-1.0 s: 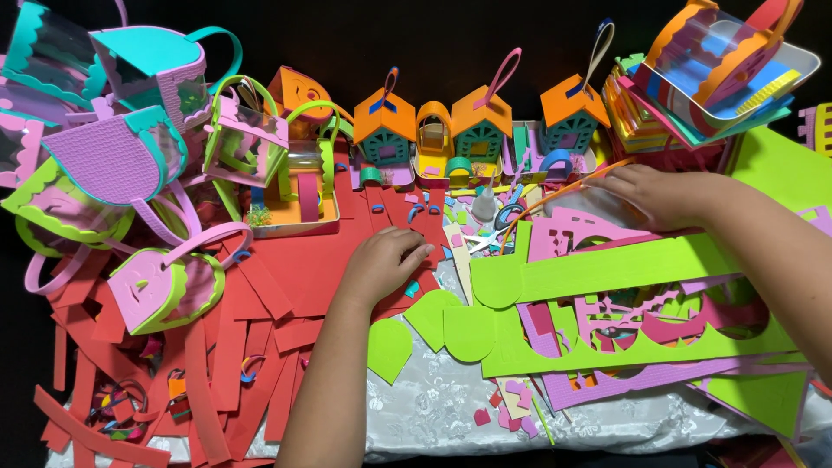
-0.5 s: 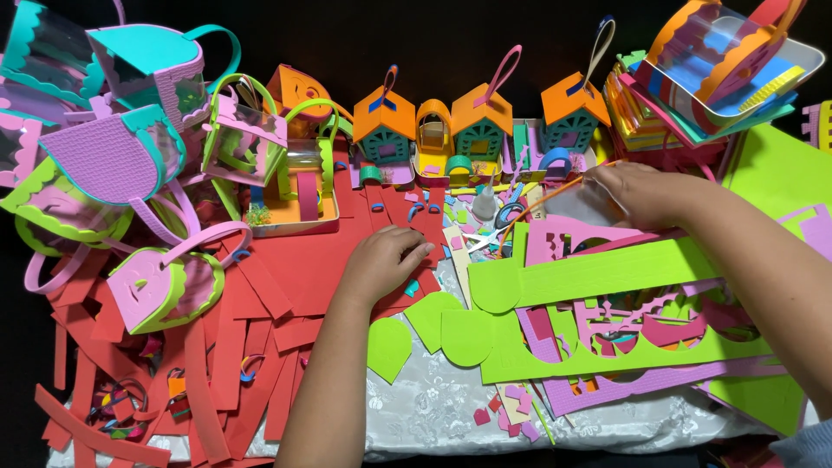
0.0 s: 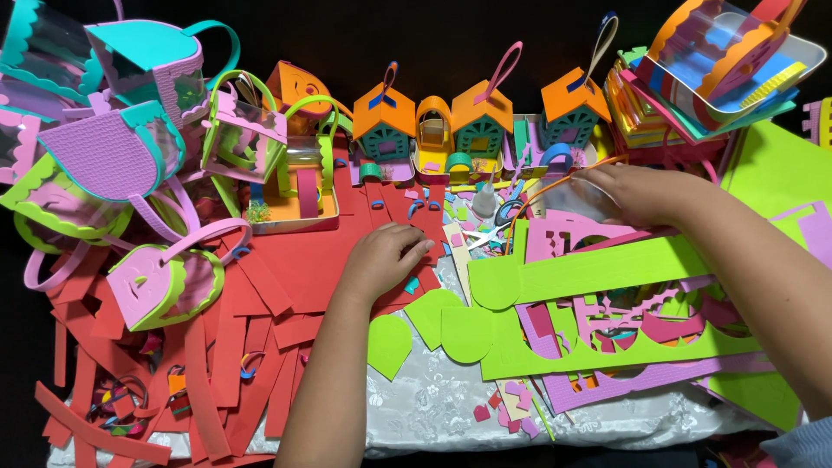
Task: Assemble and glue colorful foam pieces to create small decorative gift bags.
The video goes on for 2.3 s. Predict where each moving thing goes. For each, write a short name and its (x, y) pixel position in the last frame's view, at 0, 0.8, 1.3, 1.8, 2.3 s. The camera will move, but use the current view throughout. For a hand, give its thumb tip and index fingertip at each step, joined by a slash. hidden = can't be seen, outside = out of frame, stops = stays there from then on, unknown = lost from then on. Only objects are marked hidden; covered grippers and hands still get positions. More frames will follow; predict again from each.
clear plastic sheet: (585, 199) (589, 197) (635, 124) (619, 210) (586, 190)
right hand: (601, 205)/(573, 170) (613, 209)/(593, 195) (658, 145)/(648, 132) (634, 215)/(617, 226) (611, 201)/(627, 209)

